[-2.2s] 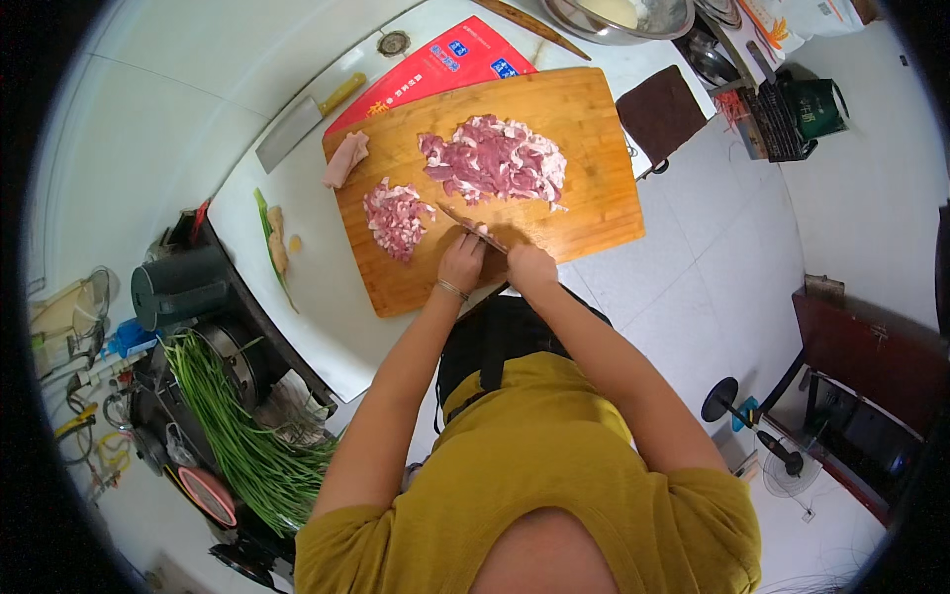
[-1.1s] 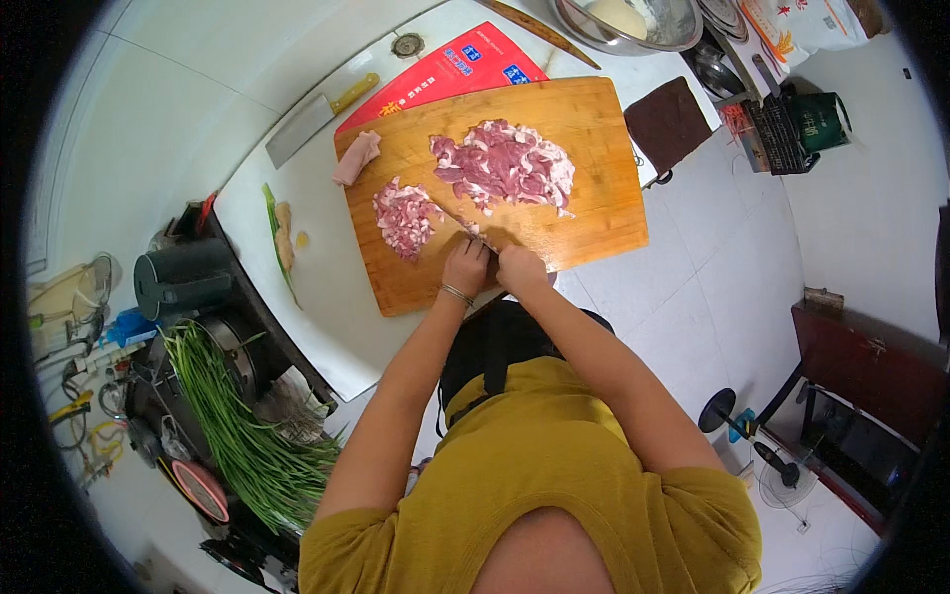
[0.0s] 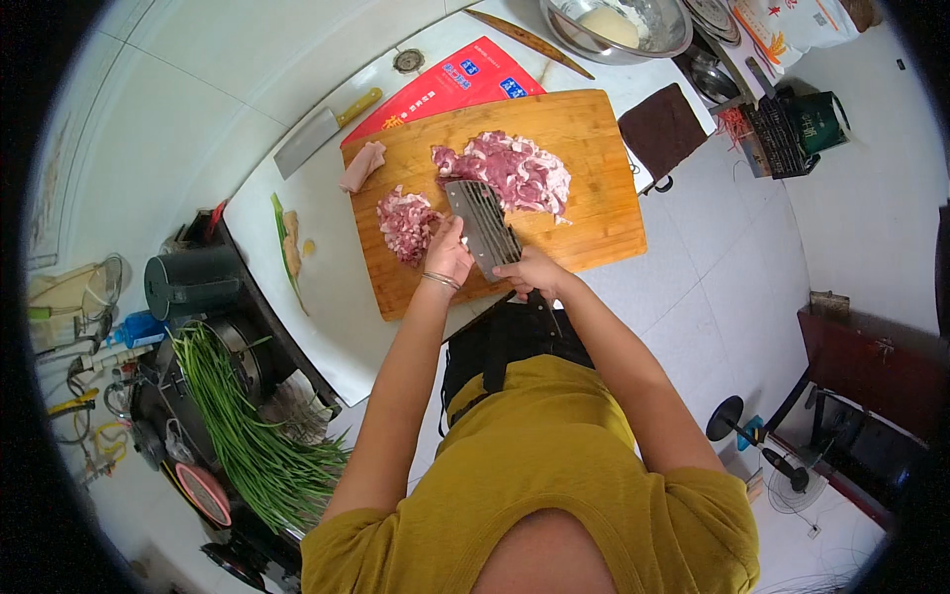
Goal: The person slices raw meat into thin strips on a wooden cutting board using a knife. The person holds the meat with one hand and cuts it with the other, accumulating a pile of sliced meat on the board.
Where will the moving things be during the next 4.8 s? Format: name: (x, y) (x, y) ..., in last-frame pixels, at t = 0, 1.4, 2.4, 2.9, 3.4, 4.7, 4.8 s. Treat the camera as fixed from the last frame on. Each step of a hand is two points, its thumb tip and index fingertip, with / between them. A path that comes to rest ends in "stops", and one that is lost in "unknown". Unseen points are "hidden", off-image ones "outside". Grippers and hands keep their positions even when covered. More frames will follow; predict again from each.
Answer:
black-handled kitchen knife: (484, 230) (540, 251) (529, 246) (524, 245) (533, 242) (501, 258) (501, 256)
small slice of raw meat: hidden hidden hidden (448, 190) (471, 240) (487, 255) (488, 254)
left hand: (458, 217)/(466, 209) (448, 229)/(450, 217) (445, 219)/(444, 214) (448, 202)/(440, 193) (473, 254)/(475, 238) (487, 271)/(489, 262) (487, 271)/(489, 262)
right hand: (495, 271)/(510, 270) (569, 276)/(579, 267) (553, 276)/(563, 272) (549, 276)/(557, 272) (554, 273)/(565, 273) (538, 290)/(538, 285) (539, 292)/(540, 286)

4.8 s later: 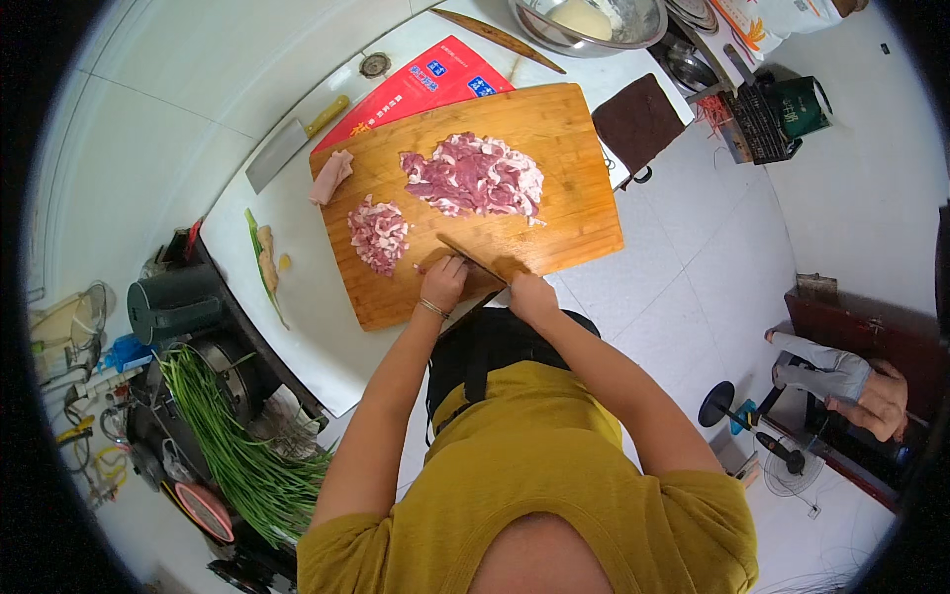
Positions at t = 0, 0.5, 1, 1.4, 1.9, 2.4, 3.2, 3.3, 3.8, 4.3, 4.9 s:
black-handled kitchen knife: (477, 260) (471, 265) (477, 267) (466, 261) (474, 269) (466, 238) (495, 229) (499, 229) (513, 233) (501, 238) (511, 242)
small slice of raw meat: (463, 258) (464, 266) (467, 267) (467, 270) (465, 270) (459, 261) (387, 224) hidden hidden hidden hidden
fatty slice of raw meat: hidden hidden hidden hidden hidden hidden hidden hidden (458, 219) (462, 253) (461, 261)
left hand: (463, 276)/(465, 266) (462, 279)/(465, 268) (463, 281)/(465, 270) (462, 285)/(465, 272) (463, 282)/(464, 274) (449, 260)/(445, 252) (408, 244)/(406, 236) (428, 223)/(425, 214) (457, 229)/(451, 225) (442, 262)/(450, 237) (400, 249)/(455, 243)
right hand: (516, 294)/(517, 288) (511, 294)/(514, 289) (517, 296)/(519, 290) (509, 292)/(513, 287) (512, 299)/(516, 294) (500, 269)/(512, 265) (514, 267)/(524, 257) (518, 266)/(527, 258) (528, 271)/(538, 262) (523, 276)/(530, 268) (528, 279)/(535, 264)

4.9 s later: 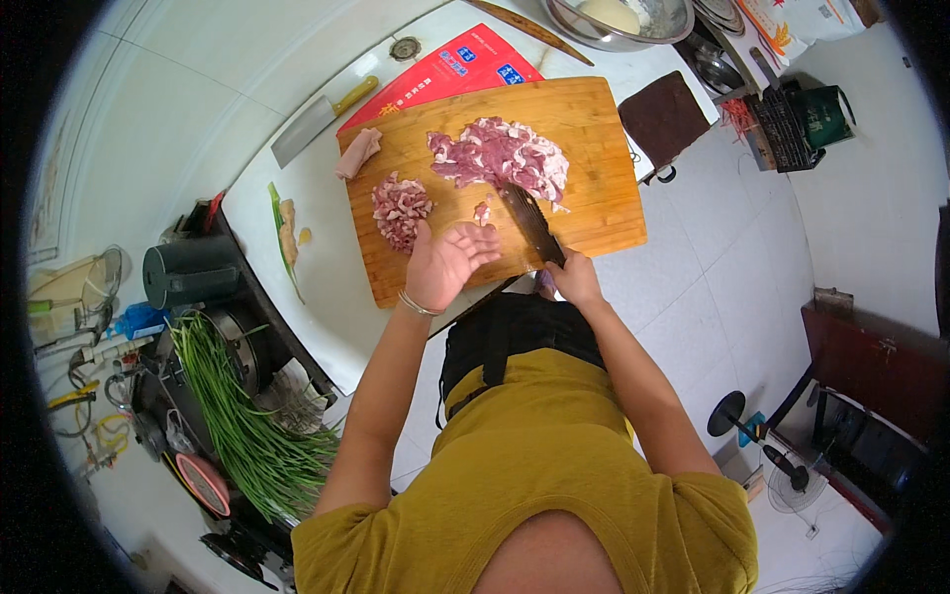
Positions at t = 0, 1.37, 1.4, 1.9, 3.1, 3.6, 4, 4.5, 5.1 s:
black-handled kitchen knife: (533, 227) (478, 229) (475, 228) (491, 238) (481, 236) (478, 224) (470, 232) (466, 231) (490, 247)
left hand: (422, 222)/(478, 220) (490, 257)/(494, 247) (490, 256)/(494, 246) (489, 257)/(497, 240) (486, 261)/(492, 247) (487, 254)/(487, 242) (483, 250)/(485, 235) (487, 260)/(493, 246) (483, 262)/(488, 249)
right hand: (548, 266)/(556, 252) (524, 253)/(526, 248) (519, 251)/(521, 246) (534, 270)/(535, 261) (524, 258)/(525, 250) (521, 253)/(524, 247) (507, 259)/(510, 251) (508, 255)/(509, 248) (531, 273)/(533, 267)

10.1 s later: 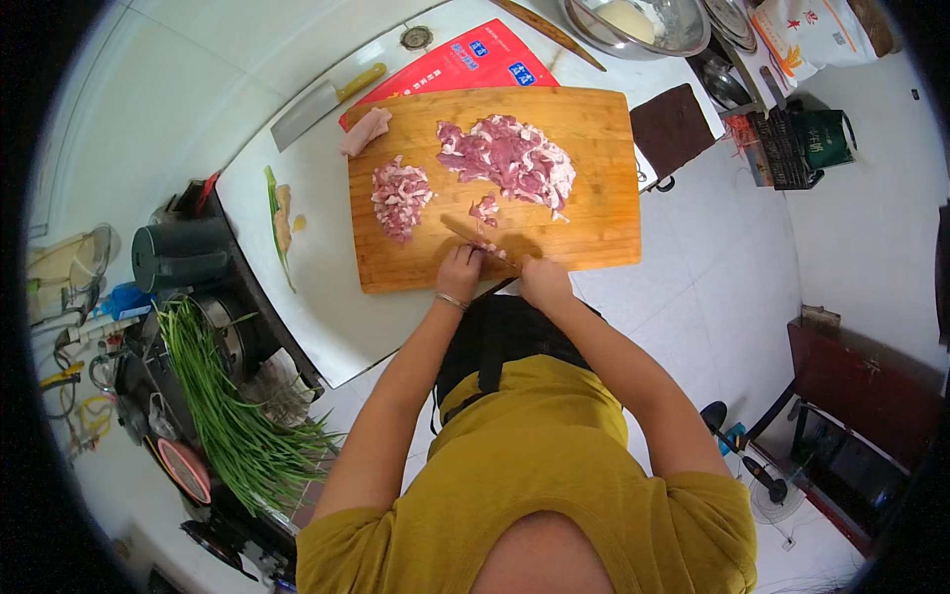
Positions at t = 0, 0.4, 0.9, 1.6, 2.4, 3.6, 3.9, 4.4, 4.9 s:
black-handled kitchen knife: (484, 242) (481, 242) (508, 254) (514, 228) (523, 217) (506, 227) (497, 232) (517, 221) (518, 227)
fatty slice of raw meat: (488, 248) (485, 245) (515, 257) (488, 226) (426, 204) hidden hidden hidden hidden
left hand: (478, 259)/(480, 248) (477, 261)/(480, 250) (470, 262)/(472, 253) (478, 238)/(473, 224) (468, 219)/(465, 208) (472, 227)/(469, 214) (443, 247)/(443, 233) (432, 234)/(435, 223) (455, 170)/(455, 163)
right hand: (527, 278)/(529, 270) (521, 273)/(523, 267) (542, 286)/(548, 278) (537, 265)/(545, 256) (537, 259)/(543, 251) (528, 265)/(535, 261) (525, 268)/(532, 264) (536, 261)/(543, 256) (534, 267)/(544, 263)

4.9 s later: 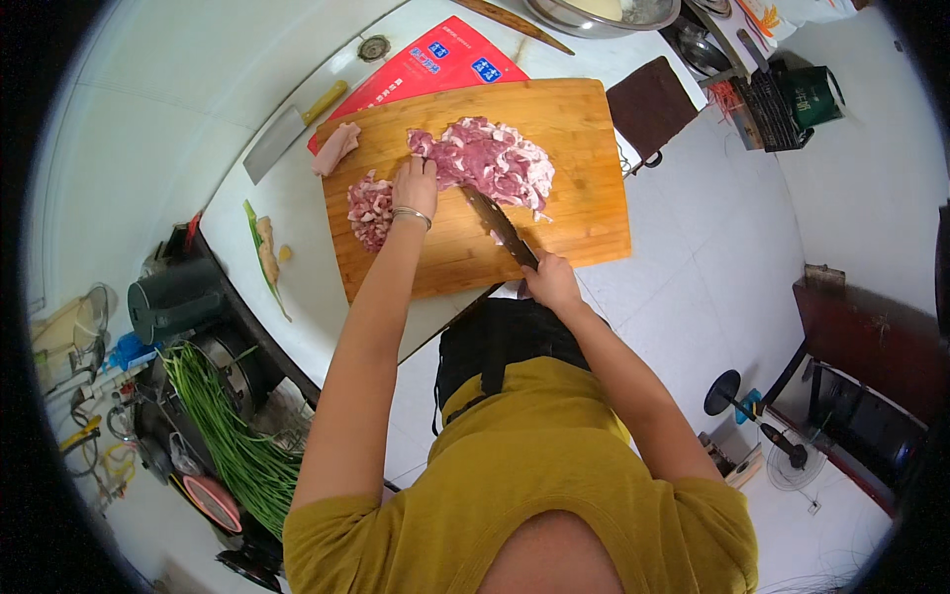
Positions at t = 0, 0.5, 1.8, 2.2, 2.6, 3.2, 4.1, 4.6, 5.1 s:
black-handled kitchen knife: (503, 229) (514, 225) (519, 230) (525, 229) (517, 227) (497, 233) (489, 221) (496, 236) (486, 231)
lean slice of raw meat: (432, 172) (456, 226) (461, 247) (476, 242) (460, 230) stops
left hand: (432, 179)/(431, 172) (453, 237)/(443, 244) (440, 232)/(439, 231) (481, 245)/(480, 222) (490, 249)/(497, 223) (484, 251)/(485, 240) (480, 249)/(485, 240) stops

